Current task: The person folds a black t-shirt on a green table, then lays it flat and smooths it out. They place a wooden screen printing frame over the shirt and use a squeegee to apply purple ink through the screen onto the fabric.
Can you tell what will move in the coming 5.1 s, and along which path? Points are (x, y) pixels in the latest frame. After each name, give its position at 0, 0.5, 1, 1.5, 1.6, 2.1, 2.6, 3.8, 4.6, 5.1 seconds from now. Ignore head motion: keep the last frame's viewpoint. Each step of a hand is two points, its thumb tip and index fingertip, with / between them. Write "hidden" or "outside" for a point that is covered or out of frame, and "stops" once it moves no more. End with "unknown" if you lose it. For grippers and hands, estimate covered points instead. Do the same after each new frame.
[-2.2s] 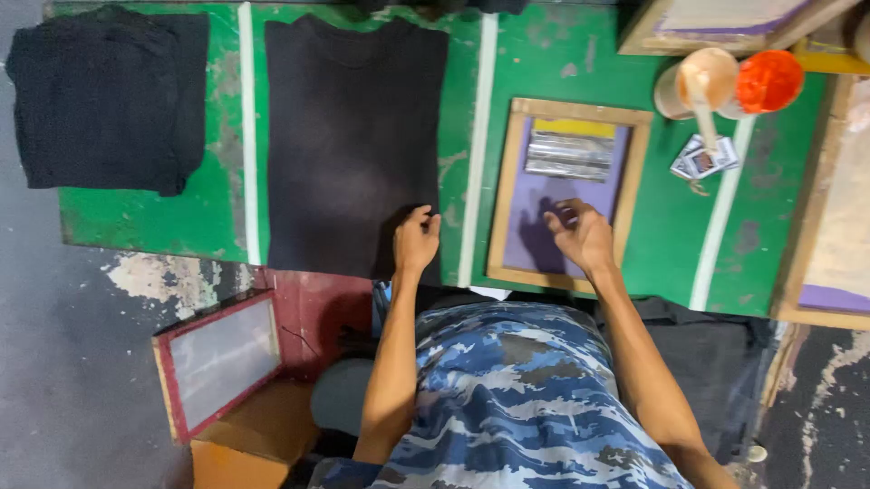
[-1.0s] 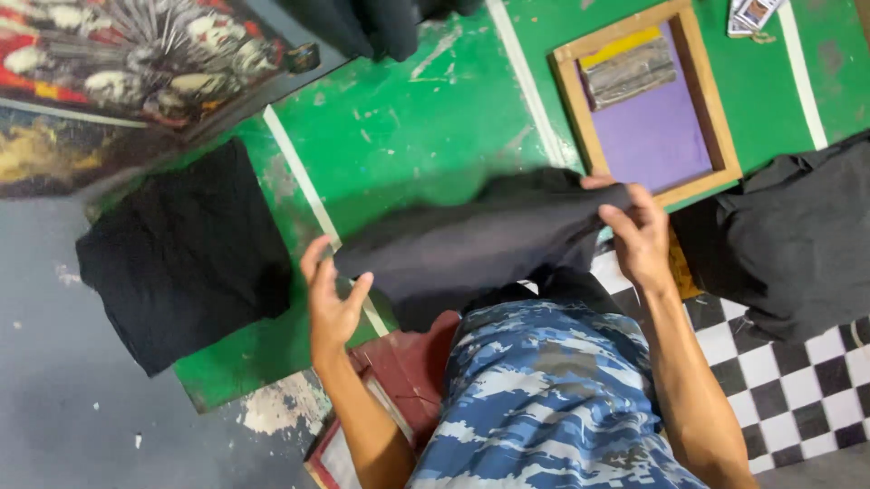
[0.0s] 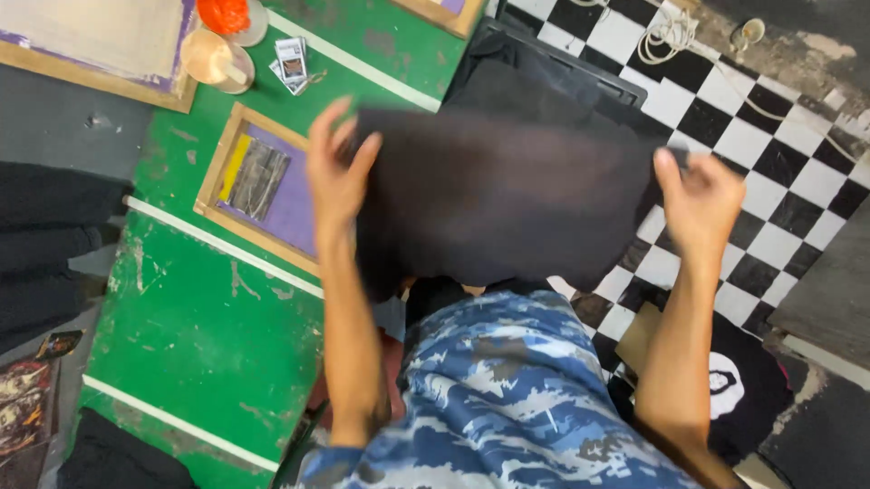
black t-shirt: (503, 197) (522, 140) (522, 140) hidden hidden hidden hidden hidden hidden hidden
black t-shirt: (122, 462) (122, 462) (122, 462) (122, 462) (122, 462) (122, 462) outside outside outside outside
left hand: (374, 138)/(346, 106) (388, 274)/(376, 258) outside/(188, 487) outside outside outside outside outside outside outside
right hand: (662, 153)/(663, 169) (465, 204)/(459, 192) (244, 356)/(230, 352) outside outside outside/(215, 477) outside outside outside outside

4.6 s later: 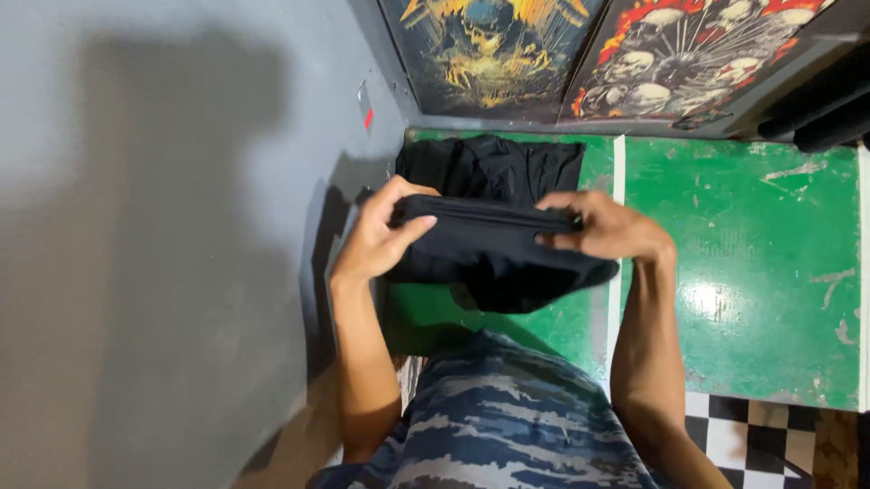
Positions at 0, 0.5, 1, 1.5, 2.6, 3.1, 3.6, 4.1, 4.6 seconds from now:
black t-shirt: (496, 247) (483, 254) (464, 219) (485, 248) (495, 256) (495, 242) (498, 228) (498, 211) (486, 228)
left hand: (431, 223)/(429, 199) (439, 235)/(420, 235) (411, 209)/(393, 184) (422, 245)/(420, 238) (462, 235)/(464, 235) (437, 225)/(447, 229) (429, 240)/(438, 220) (428, 221)/(444, 198) (417, 225)/(419, 192)
right hand: (551, 244)/(532, 226) (547, 270)/(522, 213) (570, 221)/(509, 192) (597, 209)/(546, 218) (521, 237)/(518, 224) (559, 220)/(551, 210) (566, 235)/(557, 212) (568, 182)/(576, 174) (563, 207)/(546, 186)

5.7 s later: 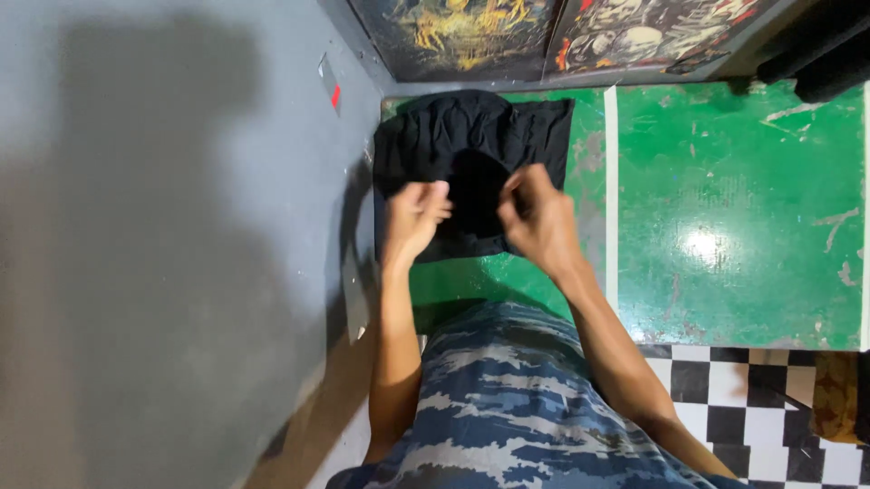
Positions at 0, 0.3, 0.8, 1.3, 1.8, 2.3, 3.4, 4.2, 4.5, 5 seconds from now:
black t-shirt: (469, 204) (467, 209) (471, 251) (455, 235) (458, 252) (457, 246) (455, 227) (459, 220) (427, 226) (461, 201)
left hand: (440, 178)/(439, 186) (477, 228)/(484, 211) (460, 269)/(459, 273) (463, 262)/(433, 277) (439, 259)/(445, 263) (432, 252)/(444, 252) (432, 212)/(430, 230) (467, 242)/(455, 221) (341, 207)/(367, 190) (455, 143)/(461, 144)
right hand: (501, 204)/(502, 186) (492, 245)/(474, 218) (490, 275)/(486, 221) (476, 250)/(456, 253) (487, 267)/(451, 221) (482, 255)/(479, 241) (491, 230)/(484, 226) (475, 243)/(469, 229) (468, 225)/(468, 220) (468, 153)/(485, 169)

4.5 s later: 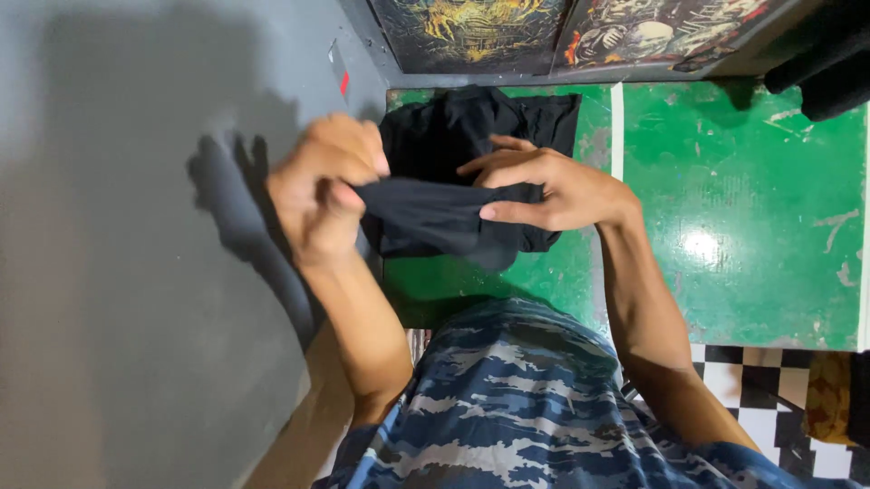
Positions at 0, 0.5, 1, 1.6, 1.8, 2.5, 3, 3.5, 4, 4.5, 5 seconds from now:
black t-shirt: (442, 211) (475, 187) (520, 188) (509, 185) (511, 182) (455, 196) (456, 193) (481, 200) (488, 205) (489, 199) (523, 165)
left hand: (360, 185)/(383, 172) (472, 126)/(477, 128) (497, 206)/(493, 191) (437, 197)/(444, 197) (427, 201)/(436, 212) (443, 177)/(431, 155) (429, 227)/(431, 163) (438, 223)/(452, 206) (447, 225)/(433, 184) (400, 196)/(389, 159) (525, 185)/(510, 145)
right hand: (480, 212)/(480, 208) (483, 139)/(499, 155) (567, 157)/(583, 117) (590, 168)/(598, 159) (594, 175)/(605, 175) (513, 198)/(514, 224) (487, 193)/(518, 174) (501, 176)/(497, 198) (546, 165)/(534, 175) (575, 189)/(564, 176) (540, 195)/(521, 150)

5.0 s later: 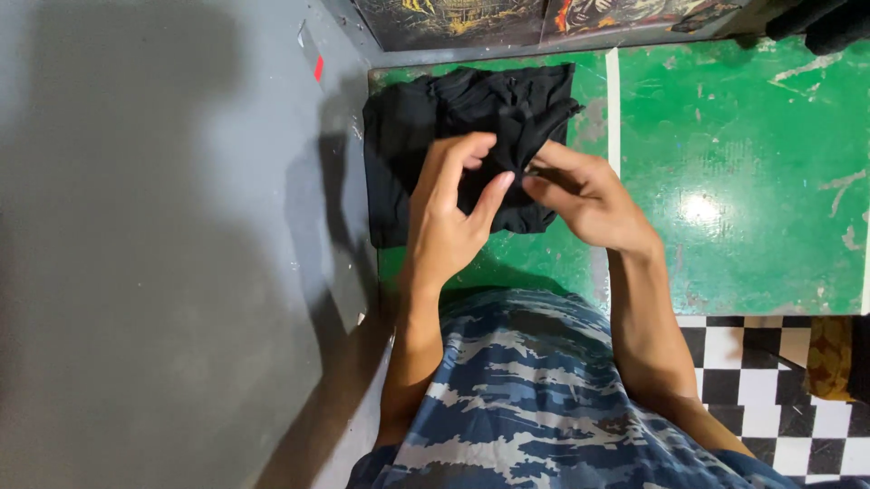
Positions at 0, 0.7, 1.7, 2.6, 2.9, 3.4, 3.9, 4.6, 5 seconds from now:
black t-shirt: (510, 156) (480, 218) (466, 193) (471, 195) (474, 211) (435, 216) (457, 214) (475, 213) (461, 211)
left hand: (512, 179)/(494, 138) (475, 212)/(482, 190) (376, 195)/(403, 194) (465, 216)/(459, 179) (441, 210)/(442, 211) (346, 188)/(364, 206) (403, 216)/(401, 206) (462, 205)/(466, 203) (333, 188)/(356, 206)
right hand: (530, 185)/(507, 139) (506, 221)/(488, 211) (542, 156)/(548, 144) (477, 216)/(479, 200) (509, 206)/(505, 187) (490, 211)/(508, 199) (513, 188)/(522, 174) (499, 203)/(500, 187) (534, 192)/(534, 172)

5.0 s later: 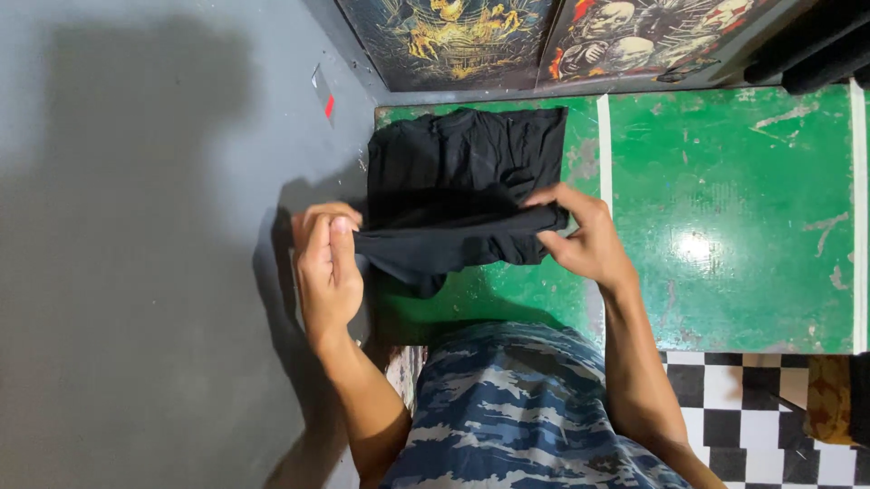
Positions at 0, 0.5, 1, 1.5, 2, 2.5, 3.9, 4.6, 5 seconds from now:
black t-shirt: (455, 242) (463, 238) (444, 225) (471, 225) (475, 233) (441, 238) (467, 230) (482, 248) (500, 225)
left hand: (334, 217)/(355, 235) (395, 240)/(390, 243) (500, 235)/(496, 211) (468, 220)/(469, 213) (482, 239)/(491, 211) (384, 226)/(385, 212) (450, 235)/(441, 193) (471, 272)/(459, 207) (541, 265)/(498, 191)
right hand: (525, 225)/(525, 206) (540, 212)/(536, 211) (499, 217)/(497, 213) (484, 237)/(493, 213) (491, 236)/(492, 229) (478, 246)/(480, 247) (517, 247)/(519, 250) (524, 257)/(524, 254) (541, 219)/(532, 210)

